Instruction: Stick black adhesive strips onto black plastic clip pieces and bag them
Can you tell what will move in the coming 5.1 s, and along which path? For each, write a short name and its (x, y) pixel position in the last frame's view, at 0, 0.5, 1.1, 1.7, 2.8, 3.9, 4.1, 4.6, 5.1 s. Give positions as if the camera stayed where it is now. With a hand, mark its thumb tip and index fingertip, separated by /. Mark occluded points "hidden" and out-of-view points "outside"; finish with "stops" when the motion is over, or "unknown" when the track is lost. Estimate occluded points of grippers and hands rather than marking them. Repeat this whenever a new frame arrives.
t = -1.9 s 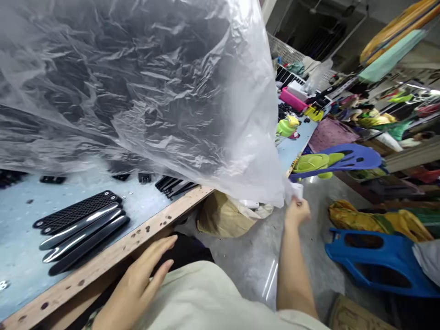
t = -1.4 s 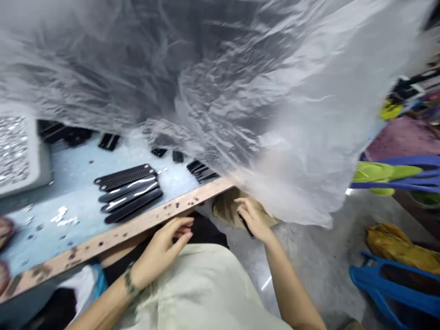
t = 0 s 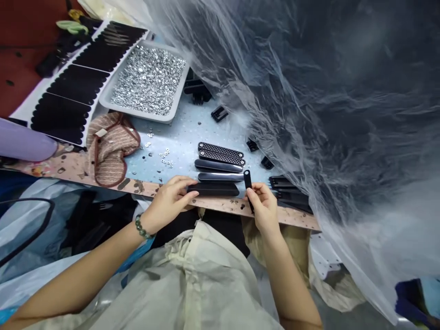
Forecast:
black adhesive strip: (249, 190) (249, 196) (205, 193) (205, 191) (214, 192) (208, 198) (207, 199) hidden hidden
black plastic clip piece: (213, 189) (214, 194) (206, 194) (209, 193) (215, 194) (208, 199) (206, 200) hidden hidden
sheet of black adhesive strips: (81, 82) (81, 82) (81, 82) (81, 82) (81, 82) (81, 82) (81, 82) (81, 82) (74, 74)
right hand: (248, 189)/(248, 189) (244, 197)/(245, 196) (204, 197)/(204, 189) (207, 202)/(212, 194) (227, 196)/(239, 185) (249, 189)/(247, 180) (257, 188)/(254, 181) (250, 192)/(252, 183) (247, 191)/(247, 185)

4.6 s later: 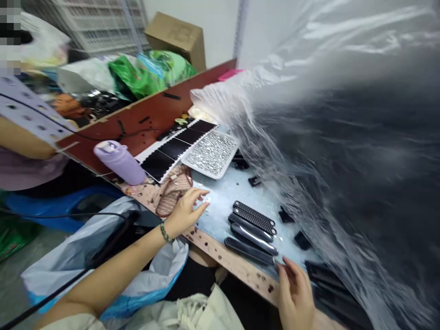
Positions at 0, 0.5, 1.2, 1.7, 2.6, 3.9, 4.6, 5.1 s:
sheet of black adhesive strips: (176, 148) (175, 144) (169, 146) (185, 277) (211, 314) (257, 321) stops
black adhesive strip: hidden hidden hidden hidden (241, 270) (250, 215) (242, 213) (251, 215)
left hand: (206, 202)/(208, 193) (177, 165)/(178, 153) (155, 178)/(160, 161) (160, 239)/(169, 214) (235, 275)/(227, 281) (235, 207)/(238, 198) (236, 212)/(239, 211) (238, 212)/(239, 212)
right hand: (281, 270)/(283, 259) (277, 268)/(278, 260) (209, 229)/(209, 202) (200, 300)/(203, 268) (244, 282)/(240, 263) (256, 221)/(256, 215) (244, 217)/(242, 213) (260, 221)/(263, 216)

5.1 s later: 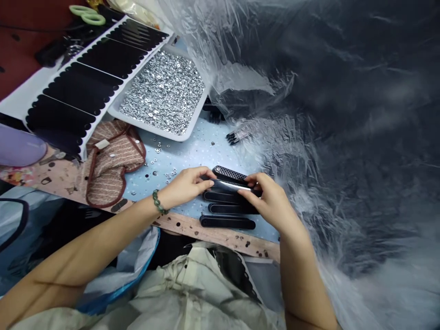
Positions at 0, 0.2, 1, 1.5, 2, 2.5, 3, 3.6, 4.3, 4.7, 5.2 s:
sheet of black adhesive strips: (232, 270) (232, 270) (232, 270) (242, 286) (218, 284) (227, 272) (203, 266) (204, 264) (211, 263) stops
black adhesive strip: hidden hidden hidden hidden hidden hidden (219, 250) (237, 257) (229, 170) (224, 169) (228, 171)
left hand: (215, 183)/(216, 181) (216, 184)/(216, 181) (217, 186)/(216, 185) outside/(243, 291) (228, 286)/(242, 265) (221, 311)/(234, 296) (207, 265)/(208, 254) (196, 268)/(204, 261) (216, 171)/(222, 163) (216, 173)/(223, 166) (221, 168)/(221, 168)
right hand: (241, 191)/(245, 183) (248, 187)/(247, 186) (251, 186)/(254, 184) (283, 173)/(280, 180) outside/(375, 171) outside/(366, 192) (225, 267)/(225, 248) (245, 252)/(238, 252) (233, 175)/(229, 171) (226, 171)/(223, 168) (230, 175)/(231, 166)

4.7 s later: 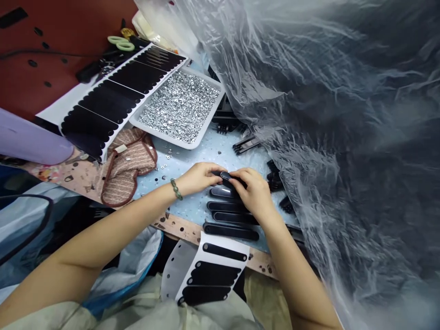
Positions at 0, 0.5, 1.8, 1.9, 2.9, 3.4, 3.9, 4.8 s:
bunch of black plastic clip pieces: (230, 208) (230, 208) (230, 208) (230, 208) (246, 214) (258, 216) (256, 205) (235, 192)
sheet of black adhesive strips: (214, 270) (214, 270) (214, 270) (214, 270) (214, 270) (214, 270) (214, 270) (200, 273)
black adhesive strip: (230, 178) (234, 180) (237, 185) (237, 184) hidden hidden hidden hidden
black adhesive strip: (225, 252) (225, 252) (225, 252) (225, 252) (225, 252) (225, 252) (225, 252) (211, 247)
left hand: (222, 180)/(229, 174) (227, 177)/(227, 177) (225, 181)/(224, 180) (225, 179)/(225, 179) (236, 229)/(251, 189) (250, 244)/(262, 188) (244, 250)/(258, 185) (200, 263)/(196, 269)
right hand: (232, 179)/(229, 176) (235, 183)/(237, 175) (250, 186)/(254, 186) (254, 186)/(250, 183) (259, 228)/(268, 204) (268, 260)/(266, 204) (231, 244)/(256, 186) (213, 261)/(207, 249)

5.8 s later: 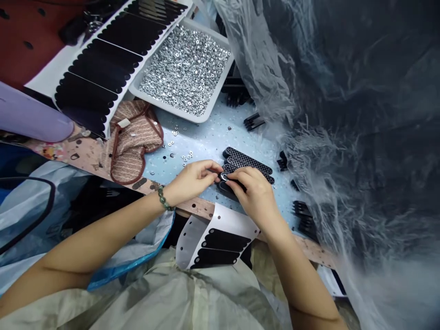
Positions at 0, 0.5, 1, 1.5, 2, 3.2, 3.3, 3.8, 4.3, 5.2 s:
black adhesive strip: (229, 180) (233, 178) (234, 184) (239, 185) (239, 185) (242, 187) (244, 189) (246, 193) (233, 196) (238, 211)
black plastic clip piece: (237, 183) (237, 183) (237, 183) (237, 183) (237, 183) (244, 188) (246, 190) (249, 195) (237, 200) (240, 217)
left hand: (219, 176)/(223, 174) (225, 177)/(222, 175) (224, 181)/(229, 180) (231, 177)/(229, 178) (230, 179)/(228, 177) (230, 180)/(227, 178) (230, 179)/(227, 177) (230, 182)/(226, 180) (230, 206)/(226, 196) (236, 231)/(241, 210)
right hand: (230, 181)/(227, 180) (230, 182)/(233, 176) (242, 189)/(238, 185) (257, 190)/(255, 192) (254, 193)/(253, 195) (262, 209)/(262, 195) (271, 210)/(266, 198) (271, 212)/(269, 201) (274, 219)/(264, 207) (270, 222)/(252, 212)

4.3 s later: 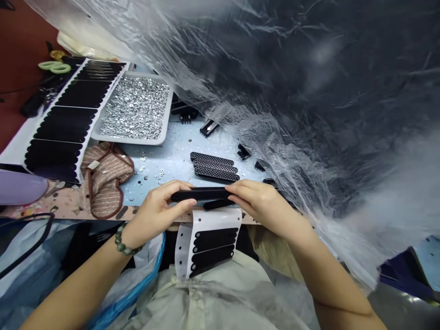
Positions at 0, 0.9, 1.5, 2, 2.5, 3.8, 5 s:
black adhesive strip: (202, 193) (208, 207) (202, 190) (207, 201) (206, 195) (201, 204) (215, 201)
black plastic clip piece: (202, 194) (208, 208) (202, 190) (206, 201) (206, 195) (201, 205) (215, 202)
left hand: (194, 200)/(193, 194) (203, 218)/(211, 202) (202, 206)/(204, 189) (208, 215)/(208, 196) (200, 204)/(203, 189) (203, 210)/(208, 187) (199, 244)/(199, 239)
right hand: (233, 198)/(225, 192) (226, 201)/(216, 199) (221, 204)/(222, 198) (222, 194)/(248, 161) (243, 186)/(232, 177) (211, 207)/(205, 185) (229, 207)/(230, 195)

